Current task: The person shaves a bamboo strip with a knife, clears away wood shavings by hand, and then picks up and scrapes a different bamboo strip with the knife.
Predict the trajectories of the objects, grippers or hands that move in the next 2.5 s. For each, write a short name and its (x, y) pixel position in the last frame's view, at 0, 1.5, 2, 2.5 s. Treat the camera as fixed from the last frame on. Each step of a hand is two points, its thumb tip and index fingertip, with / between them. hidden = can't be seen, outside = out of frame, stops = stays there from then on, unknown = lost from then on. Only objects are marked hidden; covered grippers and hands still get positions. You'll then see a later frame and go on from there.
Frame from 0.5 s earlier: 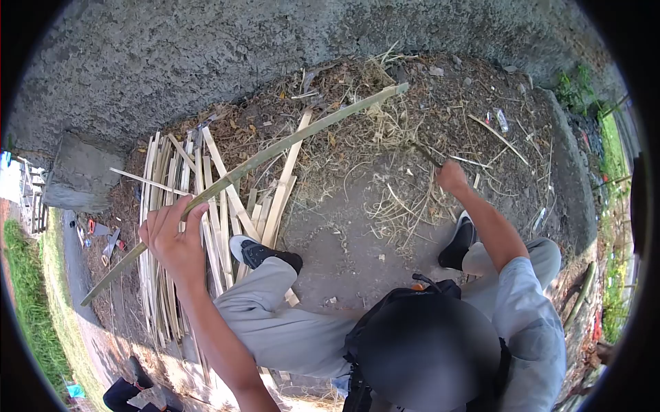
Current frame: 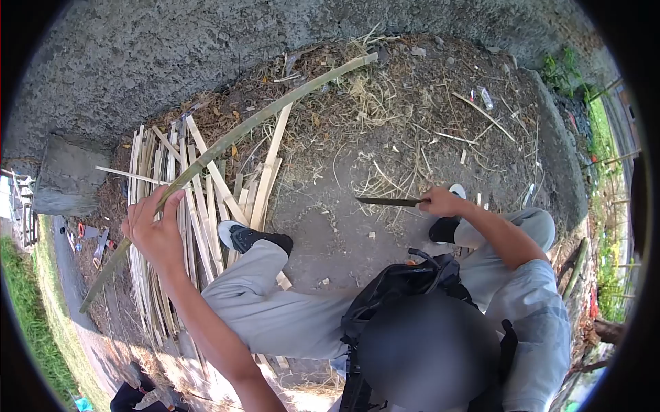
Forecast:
long green bamboo strip: (214, 151) (236, 145) (225, 154) (213, 161)
dark-bladed knife: (395, 202) (443, 129) (336, 175) (386, 155)
clump of wood shavings: (394, 182) (415, 119) (403, 116) (403, 116)
left hand: (178, 194)/(166, 191) (194, 182)/(181, 179) (194, 183)/(181, 179) (187, 189)/(174, 186)
right hand: (421, 208)/(425, 205) (449, 144)/(455, 145) (351, 181)/(360, 189) (399, 161)/(407, 167)

